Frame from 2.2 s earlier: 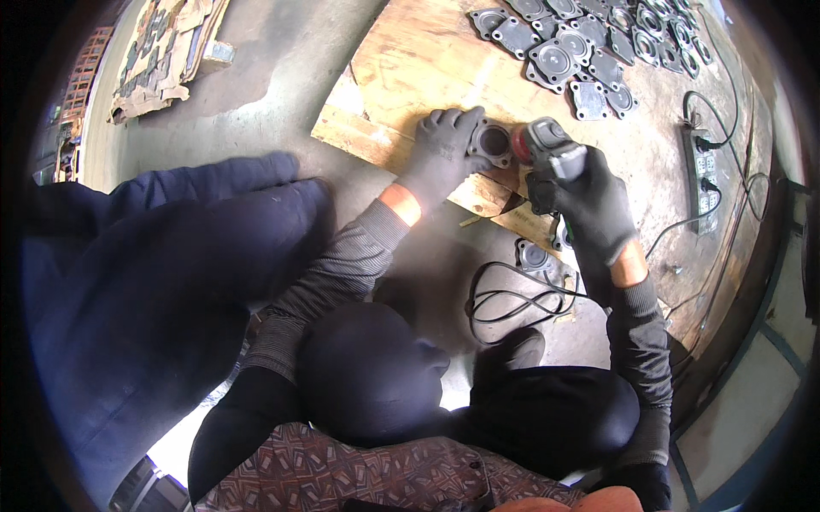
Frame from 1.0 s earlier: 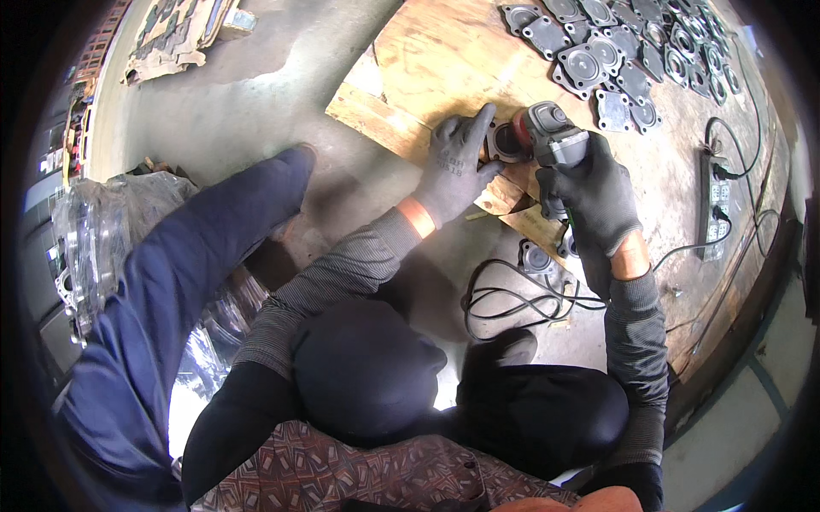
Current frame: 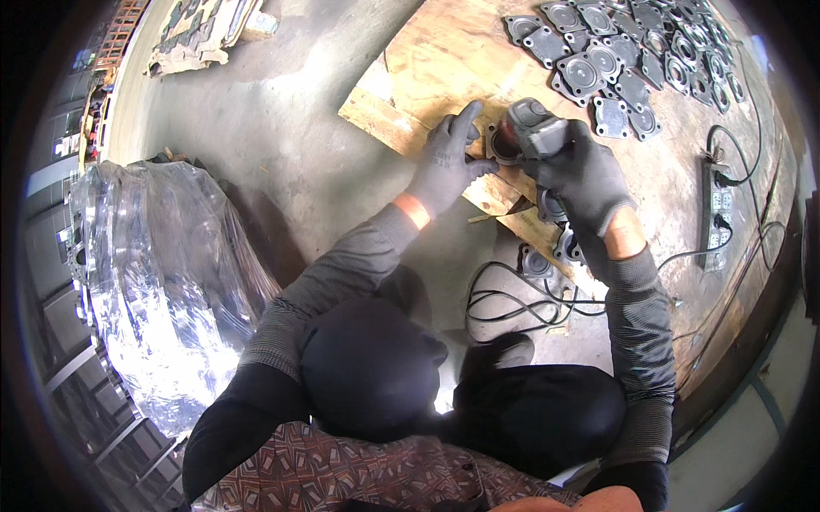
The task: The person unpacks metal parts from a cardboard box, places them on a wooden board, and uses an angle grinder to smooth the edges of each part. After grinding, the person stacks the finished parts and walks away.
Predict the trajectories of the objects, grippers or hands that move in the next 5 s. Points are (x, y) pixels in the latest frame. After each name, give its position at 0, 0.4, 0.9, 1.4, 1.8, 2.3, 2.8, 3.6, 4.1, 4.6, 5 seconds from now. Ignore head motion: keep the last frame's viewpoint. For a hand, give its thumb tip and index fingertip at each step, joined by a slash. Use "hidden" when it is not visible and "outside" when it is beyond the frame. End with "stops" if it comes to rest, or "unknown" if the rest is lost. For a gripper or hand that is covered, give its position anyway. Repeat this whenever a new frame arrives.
angle grinder: (553, 154) (581, 181) (614, 243) (640, 280) (646, 293) (648, 303) (620, 275) (519, 138) (558, 168) (547, 185) (649, 282)
left hand: (492, 170)/(476, 105) (490, 167)/(478, 103) (495, 163)/(491, 105) (496, 162)/(511, 108) (498, 163)/(510, 103) (503, 169)/(511, 104) (494, 173)/(480, 117) (475, 172)/(480, 163) (472, 173)/(483, 161) (468, 172)/(477, 161) (465, 168)/(472, 158)
right hand: (535, 169)/(558, 141) (555, 187)/(582, 161) (600, 216)/(620, 195) (656, 251)/(651, 238) (660, 260)/(654, 246) (657, 268)/(653, 248) (607, 242)/(620, 214) (517, 162)/(548, 133) (547, 178)/(576, 151) (537, 206)/(559, 180) (629, 247)/(647, 211)

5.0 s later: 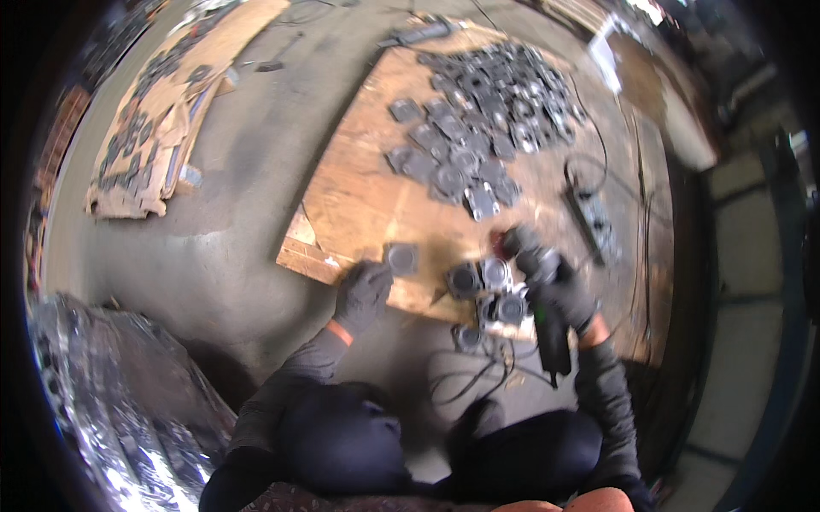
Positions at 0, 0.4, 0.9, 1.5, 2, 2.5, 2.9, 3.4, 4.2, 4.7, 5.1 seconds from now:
angle grinder: (543, 292) (641, 346) (638, 318) (608, 333) (612, 338) stops
square metal flange: (401, 259) (409, 252) (418, 245) (455, 272) (456, 272) (457, 272) (458, 273) (441, 382) (411, 372) (420, 368) (425, 390)
square metal flange: (488, 311) (488, 311) (488, 311) (488, 311) (488, 311) (488, 311) (488, 311) (488, 311) (507, 303) (441, 354) (429, 402)
small stack of metal flanges: (527, 302) (527, 302) (527, 302) (527, 302) (527, 302) (519, 299) (520, 305) (447, 371) (429, 360) (427, 362) (434, 372)
left hand: (386, 285)/(389, 275) (399, 281)/(401, 241) (431, 258)/(424, 223) (455, 293)/(460, 251) (491, 280)/(488, 243) (491, 283)/(496, 252) (470, 256)/(477, 265) (440, 335)/(469, 346) (414, 357)/(440, 350) (411, 333)/(446, 336) (434, 386)/(464, 380)
right hand: (529, 285)/(532, 254) (661, 334)/(638, 312) (651, 310)/(631, 285) (610, 323)/(595, 334) (603, 326)/(610, 346) (504, 314)/(526, 282) (517, 311)/(536, 293) (446, 370)/(447, 341) (503, 329)/(497, 312) (457, 367)/(439, 350) (450, 409)/(431, 401)

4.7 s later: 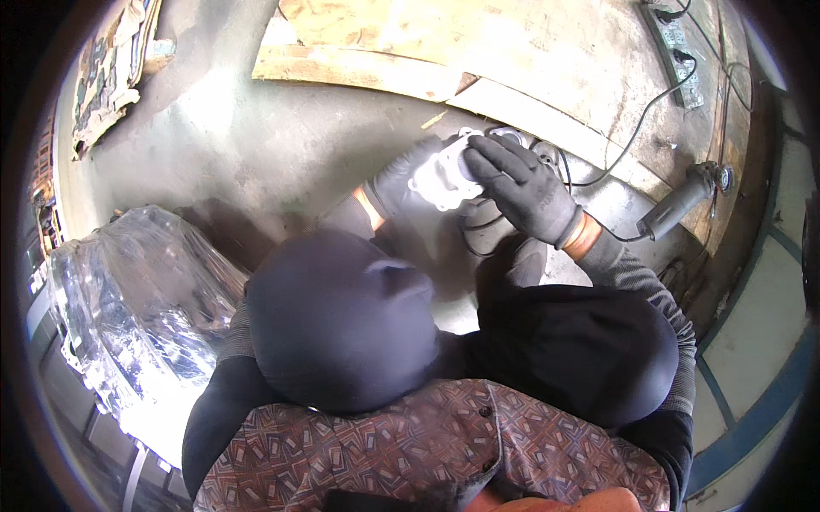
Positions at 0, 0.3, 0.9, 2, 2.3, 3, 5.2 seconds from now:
square metal flange: (442, 182) (448, 212) (470, 215) (397, 138) (377, 499) outside outside
square metal flange: (471, 164) (455, 229) (457, 236) (402, 213) hidden hidden outside
square metal flange: (545, 155) (545, 155) (543, 176) (579, 175) hidden hidden outside
small stack of metal flanges: (451, 173) (462, 187) (479, 210) hidden hidden hidden hidden
left hand: (429, 132)/(480, 140) (460, 206)/(502, 202) (457, 219)/(494, 212) (381, 235)/(371, 148) outside outside outside
right hand: (493, 183)/(469, 157) (482, 241)/(458, 227) (534, 180)/(554, 158) (553, 160)/(567, 158) (261, 375)/(261, 373) outside outside

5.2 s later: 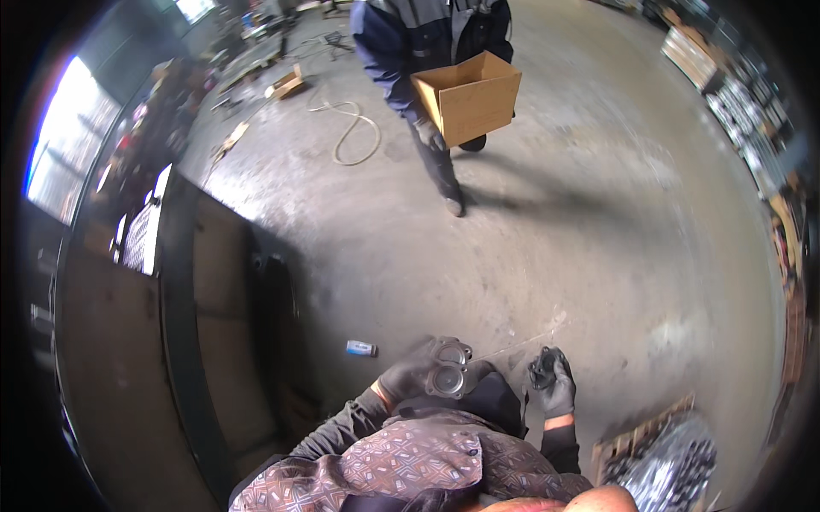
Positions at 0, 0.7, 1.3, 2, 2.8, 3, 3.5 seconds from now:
square metal flange: (448, 365) (450, 453) outside outside outside outside outside
square metal flange: (445, 380) (431, 462) outside outside outside outside hidden
square metal flange: (543, 370) (445, 489) outside outside outside hidden outside
left hand: (438, 368)/(458, 349) (444, 444)/(457, 461) outside outside outside outside outside
right hand: (558, 361)/(553, 350) (443, 486)/(453, 483) outside outside outside unknown

